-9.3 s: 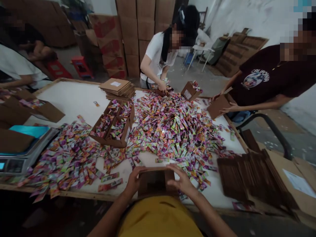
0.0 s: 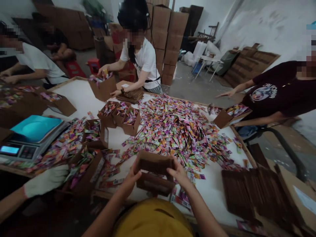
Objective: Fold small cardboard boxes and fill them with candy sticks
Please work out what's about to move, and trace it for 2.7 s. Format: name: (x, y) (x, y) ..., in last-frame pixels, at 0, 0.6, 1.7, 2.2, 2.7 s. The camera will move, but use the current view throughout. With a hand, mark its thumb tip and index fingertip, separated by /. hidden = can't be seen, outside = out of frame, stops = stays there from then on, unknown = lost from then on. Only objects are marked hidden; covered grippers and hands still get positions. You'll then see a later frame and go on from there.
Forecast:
small brown cardboard box with white label: (155, 173) (143, 178) hidden (152, 157) (153, 158)
handful of candy sticks: hidden hidden (153, 125) (156, 142) (150, 161)
left hand: (140, 169)/(137, 156) (136, 181)/(129, 170) unknown

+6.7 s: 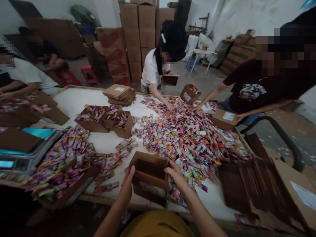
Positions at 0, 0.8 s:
small brown cardboard box with white label: (150, 178) (143, 182)
left hand: (133, 168)/(135, 163) (136, 193)/(132, 184)
right hand: (166, 169)/(163, 160) (153, 174)/(156, 170)

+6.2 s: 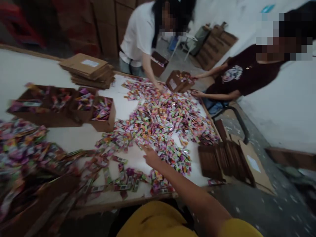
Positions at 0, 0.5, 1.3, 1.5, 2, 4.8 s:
small brown cardboard box with white label: (254, 165) (258, 167) (233, 153) (203, 153) (151, 179) (150, 127)
right hand: (145, 157)/(140, 147) (269, 176)/(276, 180) (235, 159)/(236, 157) (205, 150)/(201, 149) (166, 147)/(165, 143) (160, 116)/(159, 117)

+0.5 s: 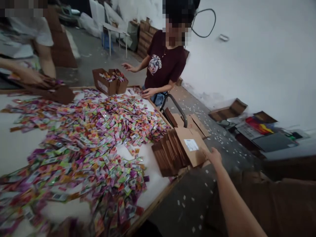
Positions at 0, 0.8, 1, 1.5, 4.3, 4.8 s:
small brown cardboard box with white label: (193, 146) (151, 160) (98, 196) hidden (55, 167) (21, 198)
handful of candy sticks: hidden hidden hidden hidden (86, 139) (54, 176)
right hand: (203, 148)/(209, 147) (172, 150)/(176, 144) (136, 162)/(138, 159) (51, 208)/(73, 187) (84, 136)/(87, 137) (69, 177)/(67, 164)

